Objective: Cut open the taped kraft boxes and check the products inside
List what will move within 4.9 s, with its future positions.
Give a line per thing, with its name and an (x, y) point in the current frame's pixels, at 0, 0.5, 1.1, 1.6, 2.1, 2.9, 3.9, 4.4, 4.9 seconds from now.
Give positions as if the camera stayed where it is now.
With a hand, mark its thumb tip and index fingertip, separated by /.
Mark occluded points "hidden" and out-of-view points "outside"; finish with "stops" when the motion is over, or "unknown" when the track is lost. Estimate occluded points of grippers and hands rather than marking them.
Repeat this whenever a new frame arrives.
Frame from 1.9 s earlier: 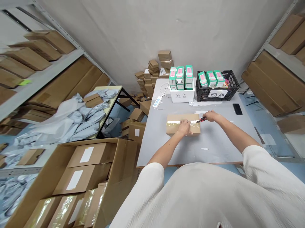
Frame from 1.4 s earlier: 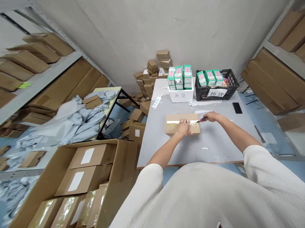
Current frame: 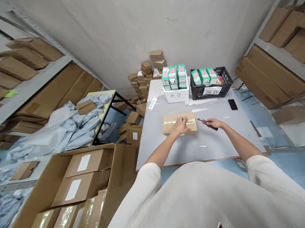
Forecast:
red and black utility knife: (207, 124) (203, 123) (202, 123) (202, 122) (206, 118) (211, 123) (209, 131) stops
left hand: (189, 129)/(187, 118) (187, 122)/(187, 116) (187, 121)/(186, 113) (188, 121)/(187, 115) (188, 121)/(187, 114) (182, 132)/(183, 126) (175, 131)/(177, 127) (172, 131)/(165, 121) (174, 135)/(171, 127)
right hand: (203, 123)/(206, 125) (203, 124)/(200, 122) (203, 126)/(200, 122) (203, 124)/(201, 120) (208, 121)/(207, 116) (210, 127)/(212, 126) (194, 119)/(193, 115) (195, 121)/(193, 115) (196, 109)/(201, 109)

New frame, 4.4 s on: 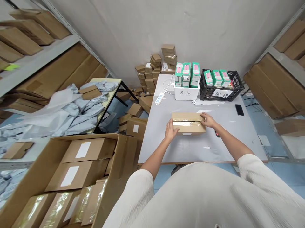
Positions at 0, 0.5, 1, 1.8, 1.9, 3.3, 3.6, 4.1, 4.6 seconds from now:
left hand: (178, 128)/(173, 118) (179, 132)/(177, 125) (180, 133)/(177, 126) (179, 137)/(177, 137) (180, 140)/(179, 136) (178, 138)/(182, 118) (177, 137)/(181, 118) (174, 137)/(178, 118) (175, 137)/(178, 117)
right hand: (202, 122)/(200, 115) (204, 110)/(209, 110) (201, 115)/(199, 110) (198, 120)/(200, 112) (198, 120)/(200, 112) (199, 121)/(200, 111) (209, 120)/(208, 110) (215, 123)/(215, 116) (190, 128)/(186, 125)

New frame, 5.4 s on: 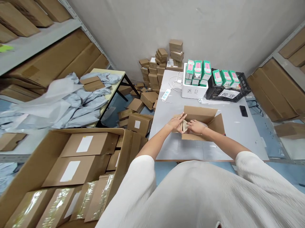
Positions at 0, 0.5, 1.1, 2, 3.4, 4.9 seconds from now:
pink illustrated product pack: (184, 127) (186, 126) (196, 128) (202, 115) (199, 115) (197, 112)
left hand: (183, 134)/(186, 115) (183, 134)/(186, 115) (181, 134)/(185, 115) (196, 110)/(197, 115) (195, 112)/(193, 110) (190, 111)/(190, 111)
right hand: (190, 130)/(189, 129) (192, 127)/(191, 127) (198, 125)/(198, 126) (208, 120)/(202, 119) (207, 116)/(204, 113) (205, 120)/(202, 119)

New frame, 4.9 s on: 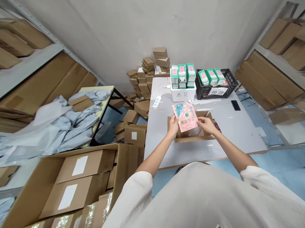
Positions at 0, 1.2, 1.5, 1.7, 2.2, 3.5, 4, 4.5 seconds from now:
pink illustrated product pack: (185, 116) (231, 90) (234, 85) (233, 82) (226, 79) (229, 79) hidden hidden
left hand: (180, 115)/(180, 115) (220, 104)/(218, 99) (226, 99)/(225, 95) (227, 96)/(225, 92) (225, 94)/(224, 90) (192, 109)/(192, 106) (173, 126)/(166, 118) (177, 128)/(177, 125)
right hand: (196, 122)/(194, 121) (232, 99)/(228, 100) (235, 93)/(232, 94) (234, 89)/(232, 90) (227, 88)/(226, 87) (205, 115)/(202, 112) (207, 123)/(206, 119) (205, 128)/(206, 122)

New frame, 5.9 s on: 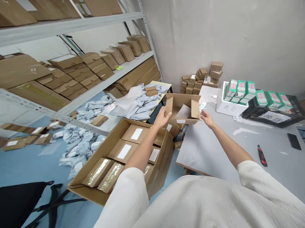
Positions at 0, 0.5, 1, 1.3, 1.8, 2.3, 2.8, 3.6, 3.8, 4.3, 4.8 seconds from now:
taped kraft box: (141, 179) (141, 179) (141, 179) (141, 179) (141, 179) (141, 179) (141, 179) (148, 179) (148, 176) (149, 173) (137, 162)
left hand: (171, 113)/(168, 106) (174, 115)/(173, 113) (189, 125)/(189, 120) (193, 133)/(193, 127) (179, 157)/(176, 150) (146, 185)/(143, 177) (137, 191)/(135, 185) (144, 183)/(141, 184) (145, 182)/(140, 182) (144, 179)/(138, 181) (132, 175)/(122, 174)
right hand: (199, 116)/(199, 109) (199, 120)/(198, 118) (204, 127)/(203, 126) (209, 131)/(207, 130) (193, 144)/(191, 143) (163, 161)/(161, 161) (150, 163)/(149, 164) (156, 172)/(155, 168) (155, 171)/(155, 166) (151, 161)/(154, 158) (143, 149)/(146, 145)

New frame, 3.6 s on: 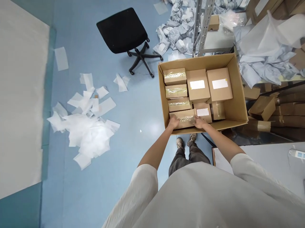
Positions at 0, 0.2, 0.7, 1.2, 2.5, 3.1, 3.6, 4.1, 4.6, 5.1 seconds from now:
taped kraft box: (183, 119) (185, 118) (188, 118) (200, 111) (260, 176) (265, 178) (275, 181) stops
left hand: (180, 119)/(177, 115) (182, 120)/(179, 114) (184, 119)/(180, 113) (189, 115)/(186, 104) (257, 172)/(265, 160) (248, 158)/(254, 154) (206, 126)/(209, 121) (184, 120)/(184, 114) (184, 119)/(183, 114) (186, 123)/(183, 115)
right hand: (190, 123)/(191, 119) (191, 122)/(193, 118) (198, 115)/(200, 115) (216, 111)/(218, 109) (280, 197)/(277, 192) (277, 184)/(276, 178) (236, 137)/(234, 133) (204, 121)/(202, 118) (192, 117)/(189, 115) (190, 116)/(189, 113)

